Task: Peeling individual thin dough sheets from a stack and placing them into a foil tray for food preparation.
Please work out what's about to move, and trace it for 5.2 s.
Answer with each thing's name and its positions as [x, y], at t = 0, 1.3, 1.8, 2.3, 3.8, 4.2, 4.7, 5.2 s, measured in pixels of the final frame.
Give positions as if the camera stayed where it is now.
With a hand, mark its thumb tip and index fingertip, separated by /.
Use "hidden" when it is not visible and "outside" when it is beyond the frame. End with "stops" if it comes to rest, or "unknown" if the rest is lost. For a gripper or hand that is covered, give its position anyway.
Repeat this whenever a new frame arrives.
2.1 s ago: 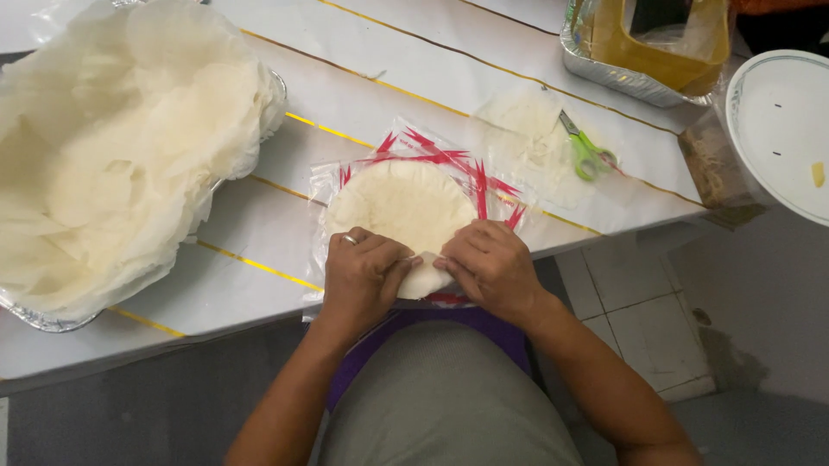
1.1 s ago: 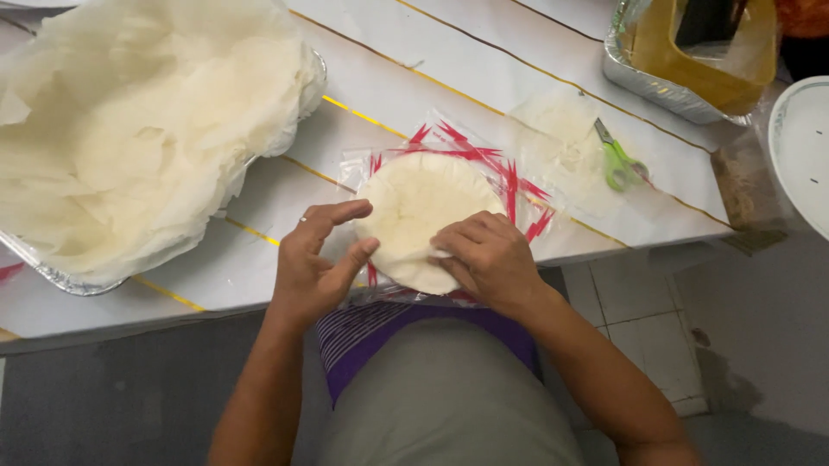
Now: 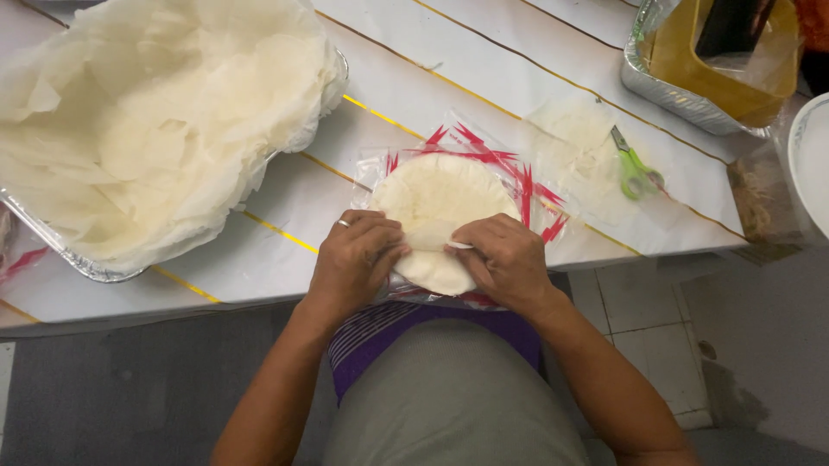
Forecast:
thin round dough sheet: [440, 207] [444, 204] [444, 201] [444, 200] [450, 201] [449, 198] stops
left hand: [408, 247]/[403, 239] [422, 235]/[424, 234] [422, 221]/[422, 229] [421, 221]/[420, 222] [424, 233]/[438, 232] [422, 231]/[432, 229] [419, 230]/[432, 217] [448, 235]/[455, 226]
right hand: [452, 243]/[455, 242] [455, 243]/[457, 240] [459, 235]/[459, 233] [462, 231]/[463, 231] [477, 240]/[482, 238] [479, 232]/[485, 228] [478, 221]/[486, 219] [482, 240]/[488, 222]

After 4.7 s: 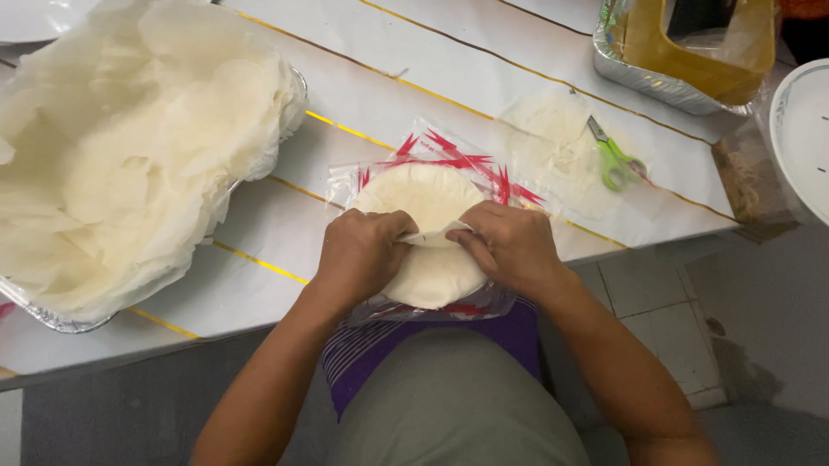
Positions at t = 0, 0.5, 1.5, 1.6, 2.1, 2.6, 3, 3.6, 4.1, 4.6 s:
left hand: [397, 244]/[408, 231] [427, 247]/[433, 238] [417, 232]/[424, 225] [415, 230]/[424, 223] [415, 225]/[421, 218] [415, 220]/[419, 213] [415, 217]/[419, 211] [415, 227]/[417, 219] [415, 247]/[422, 222] [407, 236]/[415, 230]
right hand: [453, 232]/[462, 229] [459, 251]/[464, 232] [469, 230]/[469, 233] [468, 230]/[469, 233] [465, 224]/[467, 228] [464, 221]/[466, 224] [464, 220]/[466, 222] [458, 227]/[457, 216] [448, 230]/[448, 224] [451, 229]/[447, 224]

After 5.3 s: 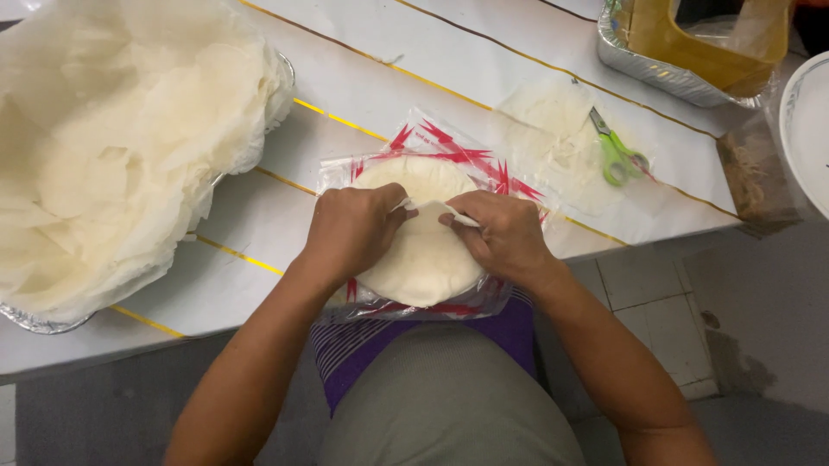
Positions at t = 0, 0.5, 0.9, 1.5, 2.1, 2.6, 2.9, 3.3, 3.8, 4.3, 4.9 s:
thin round dough sheet: [425, 198] [427, 197] [425, 199] [408, 201] [406, 199] [405, 199] [406, 199] [405, 197] [406, 197] [407, 197] [426, 195]
left hand: [398, 213]/[401, 205] [399, 203]/[398, 198] [395, 222]/[397, 196] [379, 238]/[378, 219] [373, 220]/[374, 217] [366, 216]/[370, 213] [363, 213]/[370, 206] [362, 210]/[369, 203] [362, 204]/[368, 196] [377, 211]/[375, 196] [418, 220]/[419, 188]
right hand: [449, 214]/[447, 213] [451, 208]/[450, 215] [448, 213]/[448, 214] [431, 214]/[435, 208] [440, 206]/[441, 206] [441, 201]/[445, 205] [443, 199]/[446, 207] [440, 197]/[445, 204] [442, 196]/[444, 204] [442, 200]/[447, 204] [439, 224]/[443, 206]

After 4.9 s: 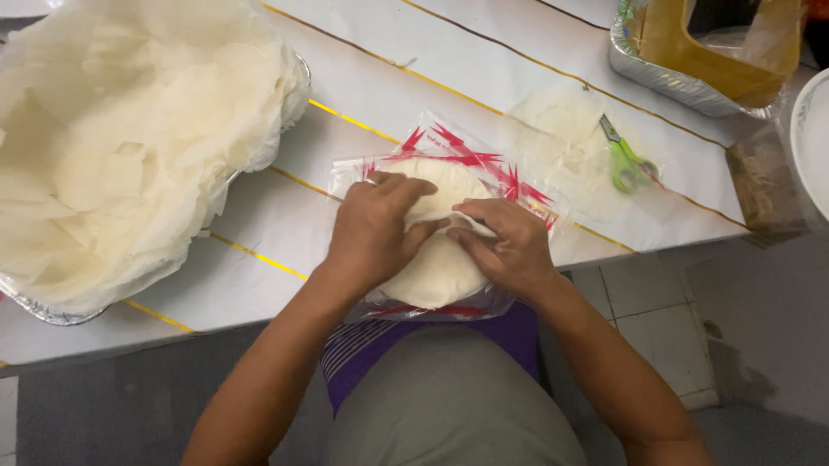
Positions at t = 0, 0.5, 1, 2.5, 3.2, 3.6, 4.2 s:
thin round dough sheet: [438, 198] [457, 194] [461, 194] [451, 197] stops
left hand: [429, 223]/[431, 191] [442, 219]/[449, 210] [437, 212]/[443, 205] [439, 182]/[428, 192] [434, 174]/[425, 187] [430, 168]/[423, 185] [422, 163]/[419, 181]
right hand: [451, 227]/[455, 210] [468, 240]/[469, 216] [476, 235]/[482, 202] [474, 217]/[479, 208] [476, 210]/[476, 208] [478, 203]/[477, 204] [477, 199]/[477, 199]

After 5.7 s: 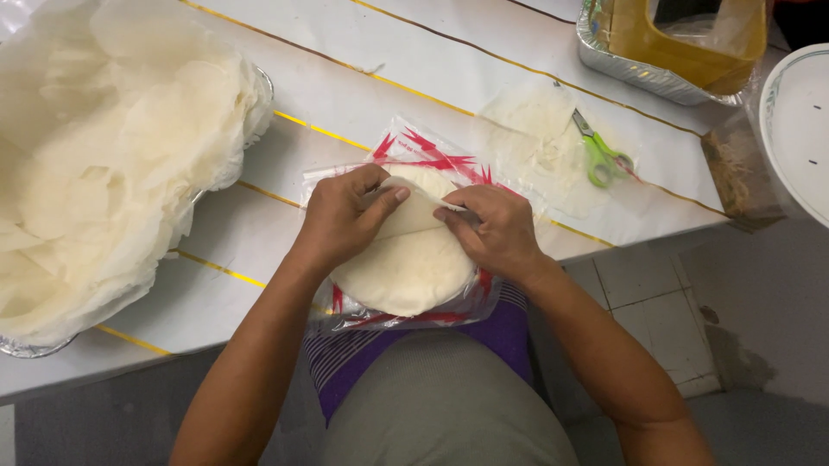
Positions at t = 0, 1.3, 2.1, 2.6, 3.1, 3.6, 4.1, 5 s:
left hand: [395, 189]/[391, 193] [390, 190]/[387, 195] [390, 185]/[385, 191] [391, 184]/[384, 191] [389, 185]/[387, 192] [396, 184]/[394, 188] [386, 200]/[386, 199] [378, 174]/[377, 186]
right hand: [442, 210]/[445, 205] [443, 212]/[445, 209] [444, 212]/[446, 208] [443, 211]/[446, 210] [445, 213]/[449, 211] [443, 209]/[442, 204] [440, 205]/[435, 202] [443, 182]/[441, 185]

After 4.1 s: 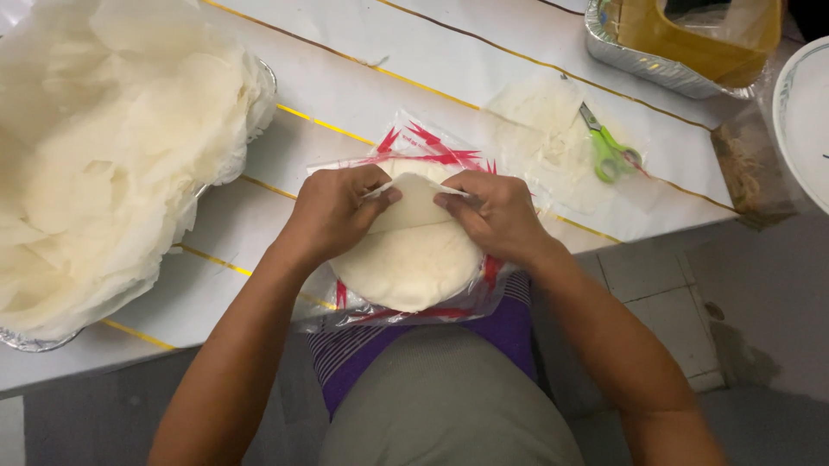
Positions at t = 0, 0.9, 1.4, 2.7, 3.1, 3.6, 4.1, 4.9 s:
thin round dough sheet: [413, 197] [413, 188] [410, 180] [410, 191] [410, 189] [405, 190] [409, 188] [422, 192]
left hand: [389, 193]/[389, 192] [381, 167]/[380, 179] [376, 154]/[377, 168] [382, 177]/[379, 176] [383, 173]/[382, 184] [374, 172]/[372, 185] [394, 172]/[378, 149] [415, 166]/[406, 170]
right hand: [443, 199]/[439, 196] [447, 175]/[444, 178] [447, 165]/[446, 168] [443, 199]/[434, 187] [442, 203]/[436, 199] [442, 191]/[435, 191] [438, 178]/[433, 180] [438, 208]/[444, 201]

